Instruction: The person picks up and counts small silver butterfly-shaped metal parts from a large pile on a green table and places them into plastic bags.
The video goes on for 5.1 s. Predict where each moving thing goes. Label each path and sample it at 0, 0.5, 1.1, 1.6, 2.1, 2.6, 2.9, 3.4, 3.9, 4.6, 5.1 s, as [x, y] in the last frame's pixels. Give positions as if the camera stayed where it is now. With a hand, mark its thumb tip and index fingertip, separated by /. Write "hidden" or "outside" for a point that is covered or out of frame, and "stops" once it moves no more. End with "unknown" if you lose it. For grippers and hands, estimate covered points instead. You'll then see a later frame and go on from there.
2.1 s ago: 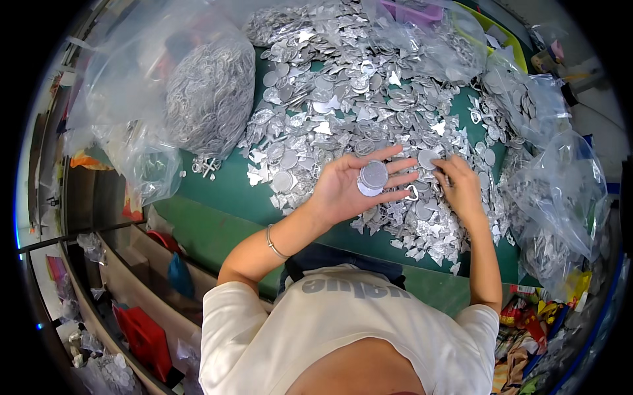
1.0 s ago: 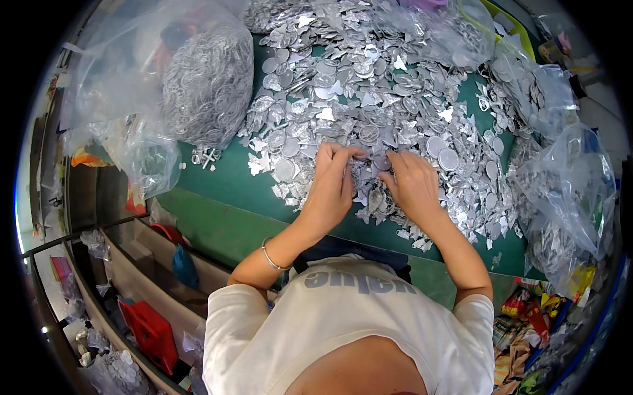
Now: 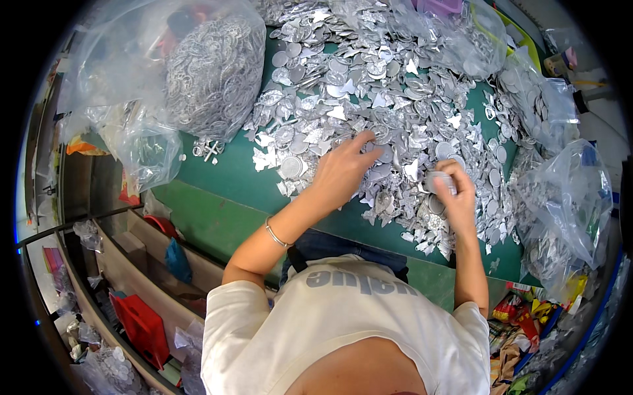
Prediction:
handful of round silver discs: [440, 183] [428, 136] [434, 147] [445, 160] [446, 133] [445, 111] [441, 134] [416, 122] [393, 117] [401, 137] [411, 158]
round silver disc: [384, 154] [372, 144] [357, 132] [369, 151] hidden hidden hidden hidden hidden hidden hidden
left hand: [365, 162]/[380, 151] [367, 159]/[379, 149] [352, 124]/[363, 129] [359, 155]/[370, 140] [337, 137]/[333, 122] [380, 157]/[386, 146] [375, 178]/[381, 158] [373, 135]/[374, 122] [319, 128]/[315, 117] [305, 148]/[310, 140] [333, 177]/[359, 179]
right hand: [432, 183]/[438, 174] [407, 131]/[414, 127] [414, 148]/[419, 145] [450, 143]/[436, 137] [396, 138]/[411, 126] [422, 111]/[425, 104] [452, 118]/[416, 104] [400, 124]/[401, 120] [377, 123]/[389, 114] [379, 151]/[383, 137] [390, 164]/[392, 154]

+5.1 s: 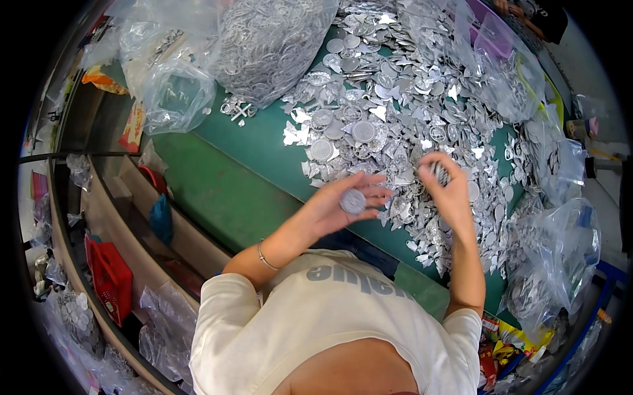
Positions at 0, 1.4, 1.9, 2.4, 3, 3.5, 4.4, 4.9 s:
embossed silver medallion: [353, 201] [187, 84] [187, 84] [187, 84] [187, 84] [187, 84] [187, 84] hidden
embossed silver medallion: hidden hidden hidden [325, 133] [314, 142] [322, 180] [357, 208] [376, 213]
left hand: [363, 170]/[384, 178] [235, 118]/[228, 105] [326, 129]/[328, 109] [325, 142]/[328, 121] [317, 142]/[320, 133] [334, 181]/[333, 176] [367, 213]/[374, 212] [384, 213]/[396, 214]
right hand: [418, 173]/[421, 165] [350, 143]/[355, 133] [363, 123]/[369, 107] [370, 133]/[373, 105] [392, 182]/[387, 161] [430, 199]/[435, 185] [465, 212]/[480, 203] [468, 210]/[481, 199]

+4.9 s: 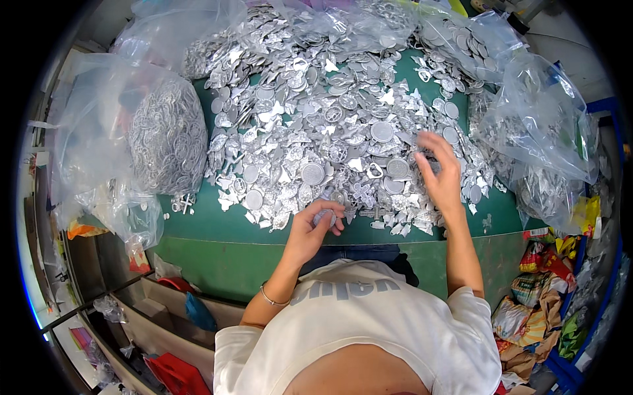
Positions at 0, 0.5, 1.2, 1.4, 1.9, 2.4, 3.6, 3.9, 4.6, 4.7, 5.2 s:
embossed silver medallion: [324, 218] hidden hidden hidden [380, 202] [376, 210] hidden hidden hidden hidden [131, 213]
left hand: [332, 215]/[343, 209] [340, 153]/[361, 143] [344, 157]/[367, 142] [336, 155]/[360, 136] [385, 190]/[397, 178] [376, 221]/[387, 192] [150, 190]/[151, 189] [148, 181]/[148, 181] [138, 208]/[131, 202] [137, 205]/[130, 199] [274, 197]/[262, 182]
right hand: [411, 158]/[417, 139] [366, 191]/[371, 168] [437, 176]/[440, 170] [406, 167]/[408, 159] [432, 184]/[426, 169] [435, 203]/[438, 192] [398, 164]/[413, 140] [400, 166]/[412, 146] [405, 173]/[414, 151] [405, 174]/[414, 153] [390, 180]/[394, 155]

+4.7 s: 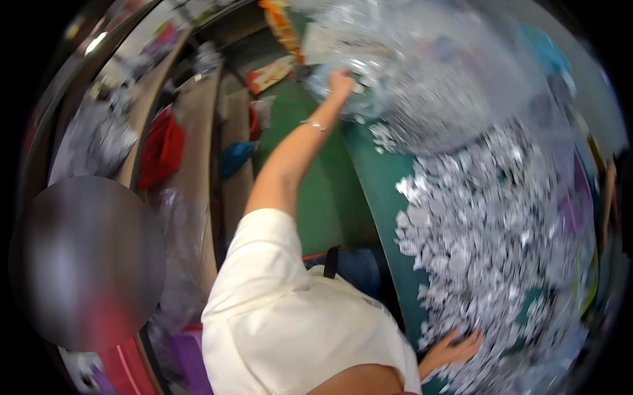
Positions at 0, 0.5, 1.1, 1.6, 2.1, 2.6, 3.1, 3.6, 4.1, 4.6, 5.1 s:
plain rimmed silver disc: hidden [454, 262] [454, 262] [447, 261] [433, 261] [419, 267] [413, 258] [413, 207] hidden hidden hidden
few round silver discs: hidden hidden hidden [478, 289] [486, 307] [477, 324] [479, 294] [477, 290] [475, 286] hidden hidden
left hand: [346, 81]/[347, 71] [424, 234]/[437, 222] [438, 245]/[452, 236] [444, 265]/[455, 251] [431, 258]/[439, 252] [423, 264]/[431, 263] [410, 255]/[416, 251] [411, 206]/[412, 201] [429, 231]/[435, 215] [440, 232]/[451, 220] [457, 225]/[455, 216]
right hand: [463, 327]/[480, 326] [462, 319]/[483, 315] [482, 299]/[499, 300] [478, 298]/[492, 287] [483, 300]/[493, 296] [475, 310]/[476, 306] [471, 284]/[489, 277] [454, 268]/[467, 260] [465, 279]/[478, 279] [450, 270]/[463, 270] [476, 262]/[486, 255]

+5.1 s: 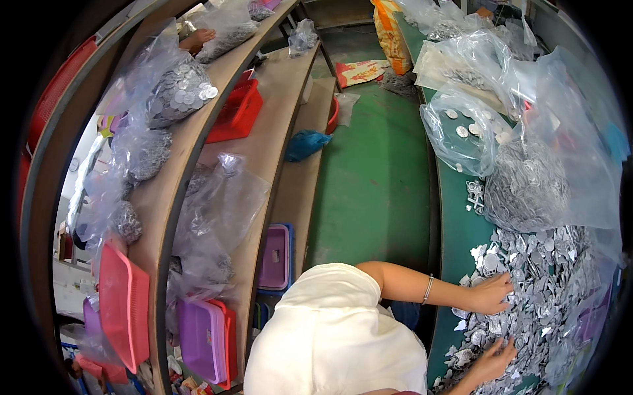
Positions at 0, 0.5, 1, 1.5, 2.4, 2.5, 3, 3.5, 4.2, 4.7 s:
bunch of small silver charms: hidden hidden [468, 273] [456, 276] [458, 303] [458, 306] [458, 323] [456, 315] [466, 336] [459, 345]
bunch of silver butterfly parts: hidden hidden hidden hidden hidden hidden [471, 345] outside hidden hidden
left hand: [503, 303]/[505, 294] [501, 304]/[503, 298] [480, 287]/[481, 287] [468, 284]/[468, 283] [476, 313]/[473, 315] [476, 319]/[475, 319] [466, 337]/[471, 334] [457, 331]/[465, 327] [465, 348]/[471, 341] [458, 359]/[466, 352]
right hand: [501, 341]/[510, 337] [492, 337]/[506, 334] [507, 347]/[517, 347] [483, 319]/[490, 315] [476, 324]/[479, 318] [477, 326]/[483, 321] [466, 347]/[470, 340] outside [449, 381]/[454, 386] [446, 377]/[453, 379]

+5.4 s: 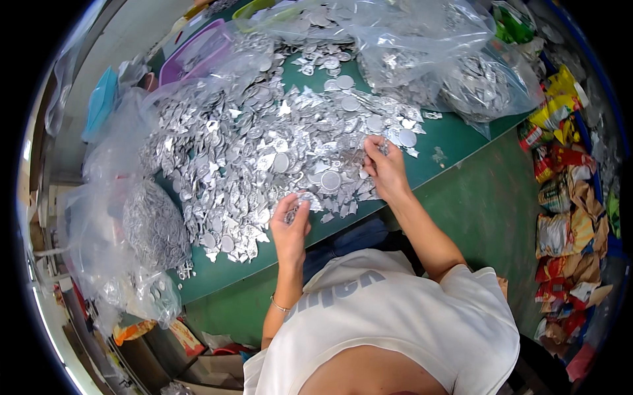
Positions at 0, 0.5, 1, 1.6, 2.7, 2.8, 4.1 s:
bunch of small silver charms: [291, 213] [320, 194] hidden hidden hidden hidden hidden
bunch of silver butterfly parts: [381, 150] [363, 168] [423, 116] [430, 135] [367, 108] [365, 108] [387, 119]
left hand: [304, 202]/[300, 194] [336, 186]/[333, 174] [337, 180]/[337, 164] [333, 188]/[331, 177] [333, 194]/[329, 180] [332, 194]/[329, 181] [327, 193]/[325, 181]
right hand: [364, 141]/[363, 142] [360, 146]/[356, 152] [410, 116]/[418, 114] [432, 112]/[423, 108] [362, 113]/[358, 95] [363, 114]/[359, 96] [382, 129]/[375, 113]

